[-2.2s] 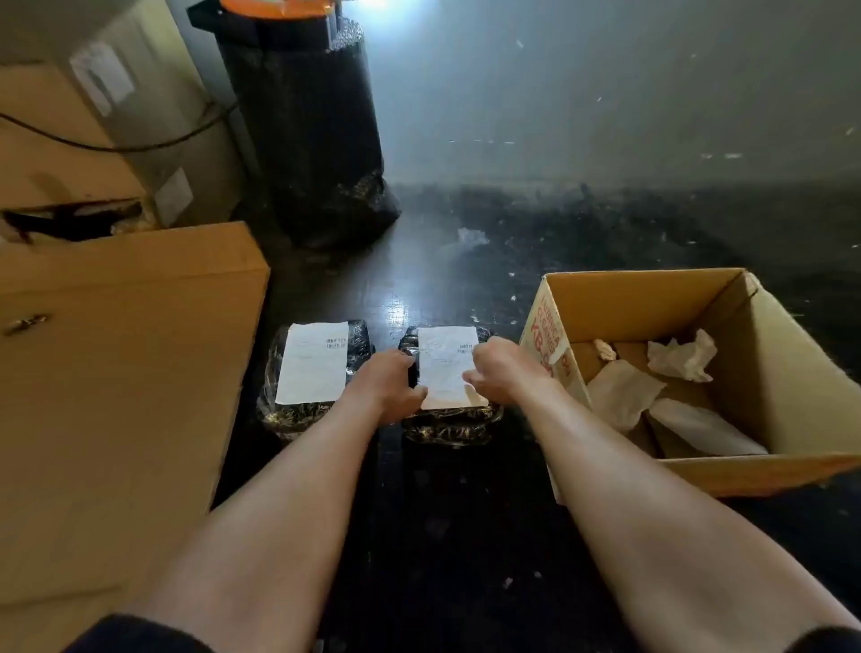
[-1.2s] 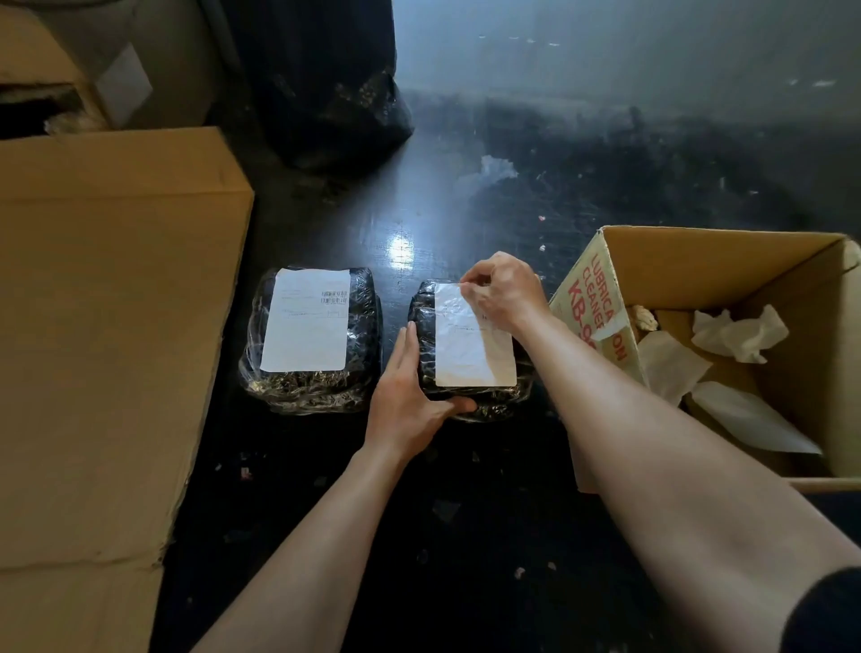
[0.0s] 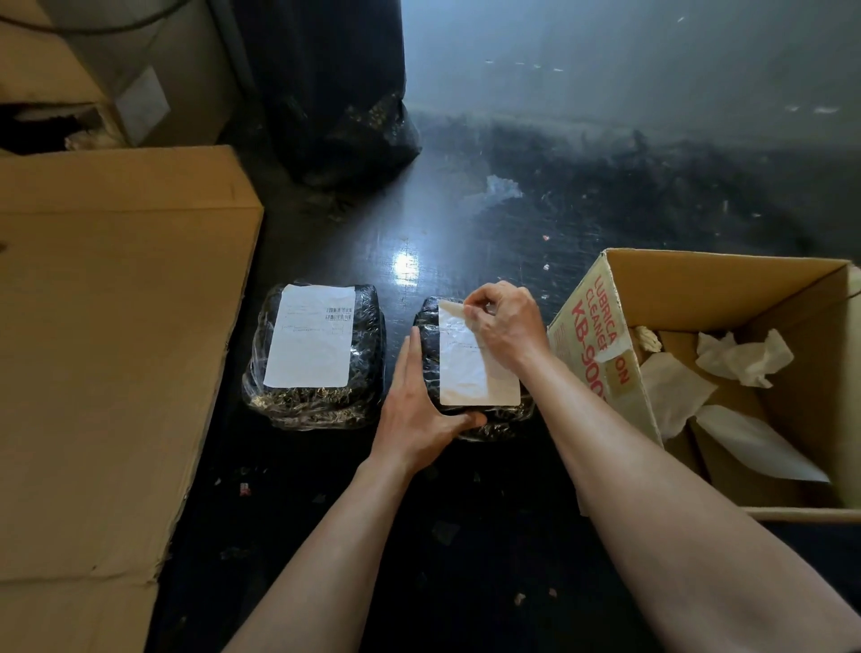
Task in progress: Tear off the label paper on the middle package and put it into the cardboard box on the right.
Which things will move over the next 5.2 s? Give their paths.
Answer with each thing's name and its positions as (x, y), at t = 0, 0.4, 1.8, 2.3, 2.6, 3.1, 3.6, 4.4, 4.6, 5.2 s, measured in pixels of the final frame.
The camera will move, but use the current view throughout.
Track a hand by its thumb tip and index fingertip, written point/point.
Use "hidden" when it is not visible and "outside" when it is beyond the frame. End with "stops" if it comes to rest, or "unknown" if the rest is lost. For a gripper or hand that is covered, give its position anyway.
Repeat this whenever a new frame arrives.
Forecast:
right hand: (467, 304)/(465, 308) (469, 301)/(466, 310) (470, 312)/(470, 312) (470, 311)/(471, 309) (471, 318)/(469, 315) (474, 322)/(474, 319) (476, 326)/(474, 325) (476, 322)/(475, 321) (483, 317)/(480, 316) (483, 321)/(482, 319)

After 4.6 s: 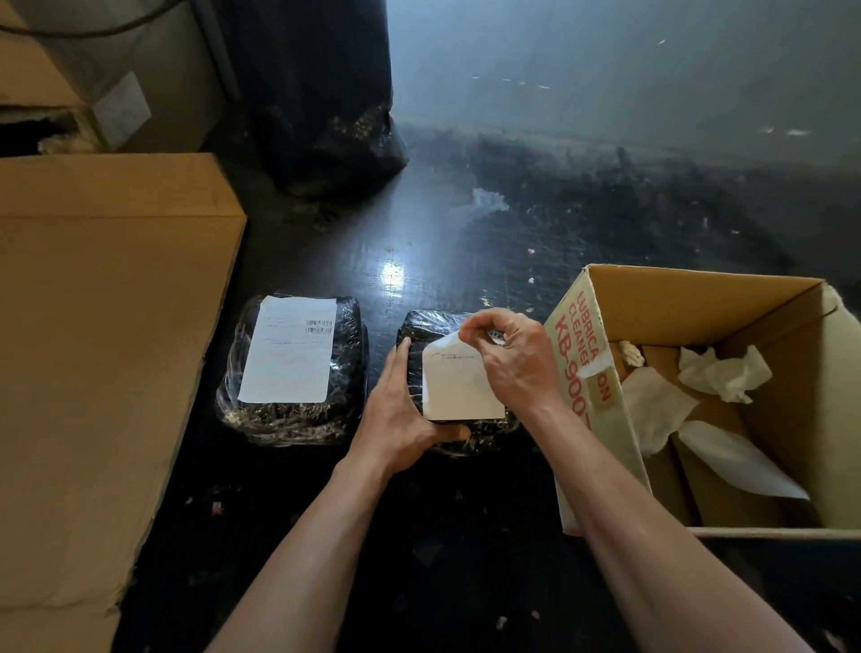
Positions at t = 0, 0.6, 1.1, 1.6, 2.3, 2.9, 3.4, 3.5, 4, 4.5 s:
white paper label: (459, 380) (461, 382) (462, 376) (459, 382) (467, 383) (471, 382) (485, 362) (494, 329) (477, 340) (572, 329)
left hand: (473, 434)/(405, 335) (476, 434)/(406, 333) (476, 432)/(406, 333) (480, 432)/(408, 334) (480, 434)/(406, 333) (483, 433)/(410, 330) (484, 434)/(417, 332) (483, 438)/(419, 336) (487, 436)/(423, 339) (476, 382)/(453, 302)
right hand: (465, 332)/(462, 331) (466, 336)/(464, 335) (457, 333)/(458, 322) (456, 346)/(456, 343) (475, 345)/(474, 340) (473, 347)/(471, 341) (528, 308)/(522, 303) (522, 261)/(520, 255) (511, 281)/(508, 239) (606, 297)/(607, 297)

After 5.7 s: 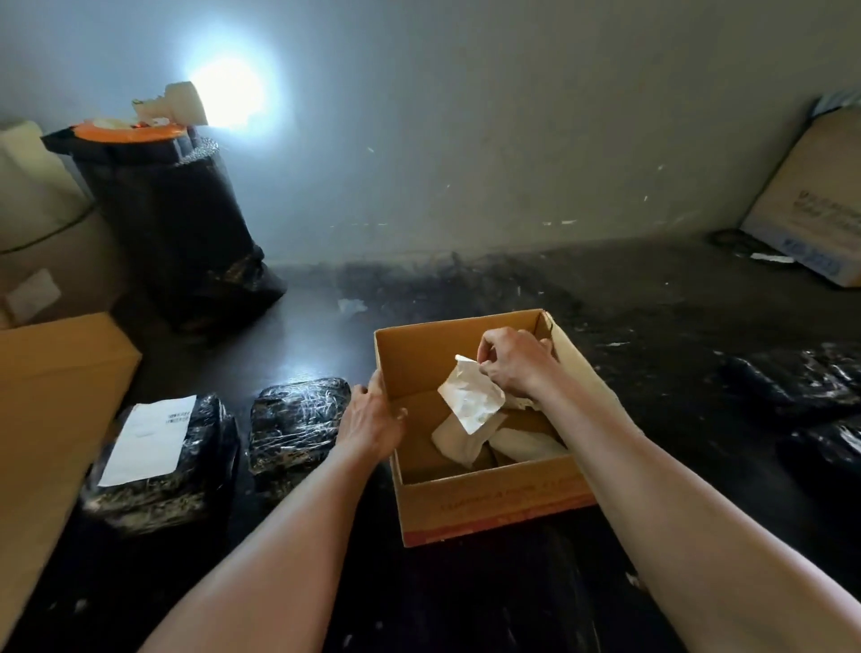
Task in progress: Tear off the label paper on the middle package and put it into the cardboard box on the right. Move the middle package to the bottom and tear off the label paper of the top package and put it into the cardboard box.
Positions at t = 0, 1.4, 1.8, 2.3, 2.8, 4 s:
white paper label: (471, 393) (448, 411) (429, 412) stops
black plastic-wrapped package: (299, 424) (299, 424) (299, 424) (299, 424) (297, 422) (283, 493)
left hand: (405, 404)/(386, 371) (400, 404)/(375, 368) (399, 401)/(376, 368) (332, 405)/(312, 402) (285, 446)/(257, 427) (261, 565)/(219, 478)
right hand: (473, 363)/(478, 361) (475, 364)/(479, 360) (458, 369)/(456, 360) (359, 387)/(370, 373) (303, 453)/(333, 396) (275, 556)/(340, 463)

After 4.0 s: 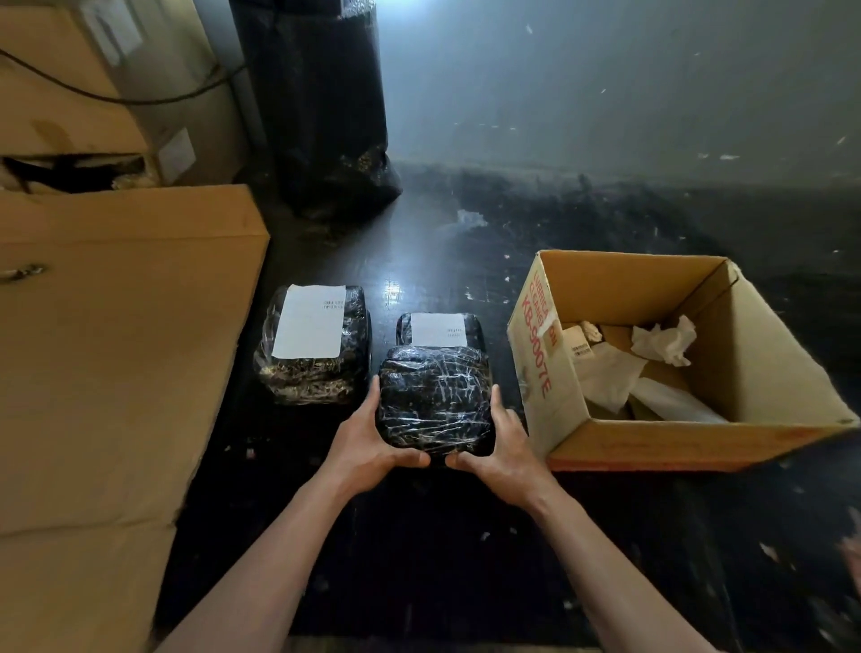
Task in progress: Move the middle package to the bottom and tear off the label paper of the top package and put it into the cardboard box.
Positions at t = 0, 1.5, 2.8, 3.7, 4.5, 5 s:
black plastic-wrapped package: (435, 399) (436, 498) stops
white paper label: (439, 331) (439, 331) (425, 319) stops
left hand: (435, 463)/(381, 373) (425, 400)/(391, 365) (446, 399)/(396, 336) (445, 398)/(396, 334) (451, 399)/(398, 337) (454, 398)/(400, 335)
right hand: (444, 457)/(498, 383) (451, 412)/(463, 378) (435, 314)/(435, 316) stops

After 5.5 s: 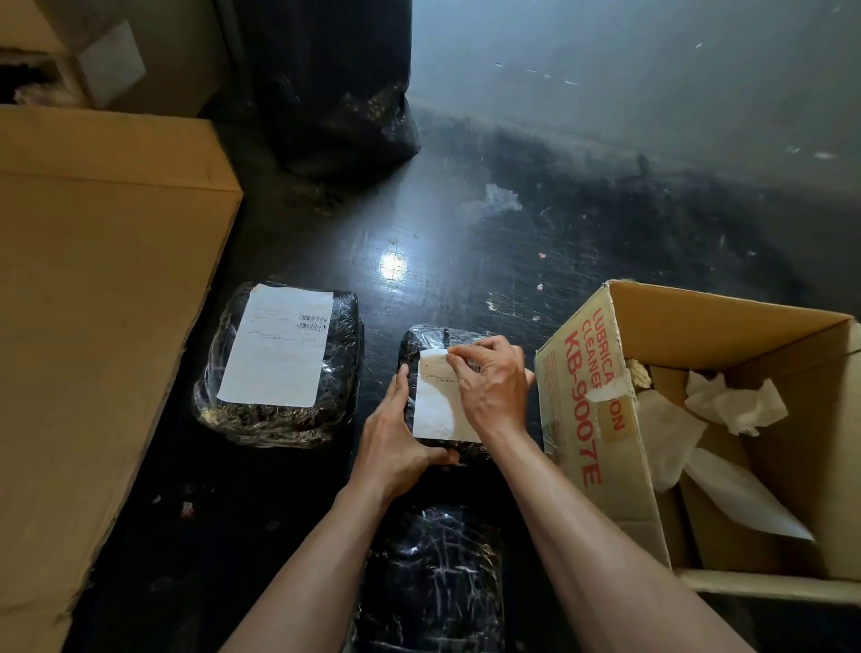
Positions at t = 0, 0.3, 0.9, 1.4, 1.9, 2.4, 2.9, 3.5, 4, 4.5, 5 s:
white paper label: (445, 396) (446, 398) (448, 402) (454, 407) (453, 413) (455, 410) (454, 398) (453, 407) (456, 415) (457, 422) (461, 424)
right hand: (449, 350)/(449, 348) (450, 353)/(450, 350) (450, 358)/(452, 354) (457, 364)/(457, 361) (457, 375)/(458, 372) (462, 374)/(462, 363) (463, 359)/(464, 341) (460, 365)/(460, 364) (468, 385)/(470, 381) (481, 392)/(479, 387) (483, 392)/(482, 389)

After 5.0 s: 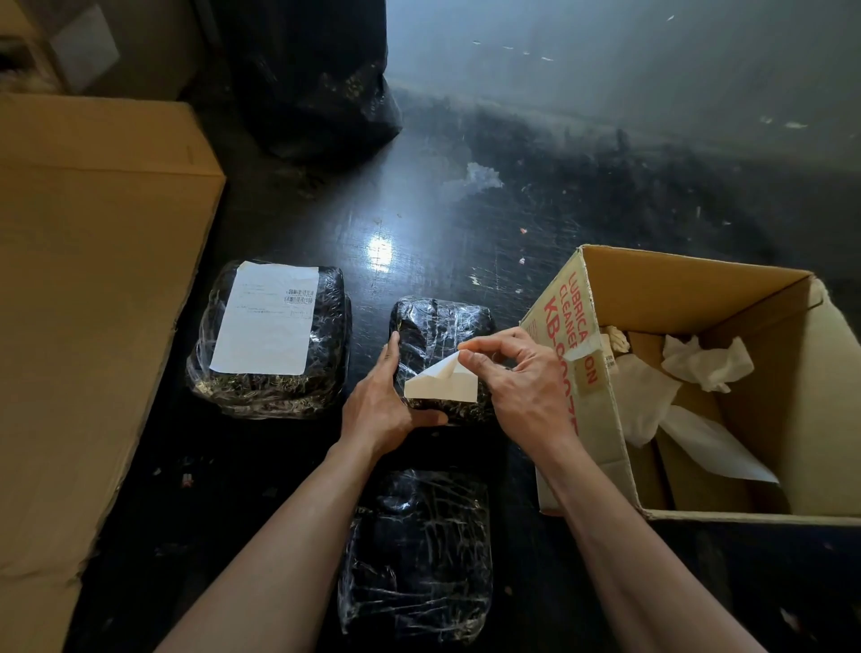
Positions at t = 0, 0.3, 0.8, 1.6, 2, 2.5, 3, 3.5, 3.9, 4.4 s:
white paper label: (443, 380) (445, 379) (446, 384) (455, 390) (483, 343) (503, 320) (651, 371) (837, 454) (783, 474) (728, 460)
left hand: (455, 420)/(396, 324) (455, 421)/(395, 325) (455, 421)/(395, 324) (456, 421)/(396, 325) (453, 423)/(395, 325) (455, 423)/(394, 323) (486, 388)/(459, 316) (671, 400)/(640, 342) (643, 409)/(619, 343) (639, 406)/(621, 340)
right hand: (464, 352)/(463, 349) (466, 353)/(465, 350) (466, 361)/(465, 362) (477, 369)/(477, 369) (529, 300)/(529, 296) (540, 303)/(545, 288) (679, 331)/(706, 310) (842, 389)/outside (789, 415)/(806, 419) (741, 399)/(742, 402)

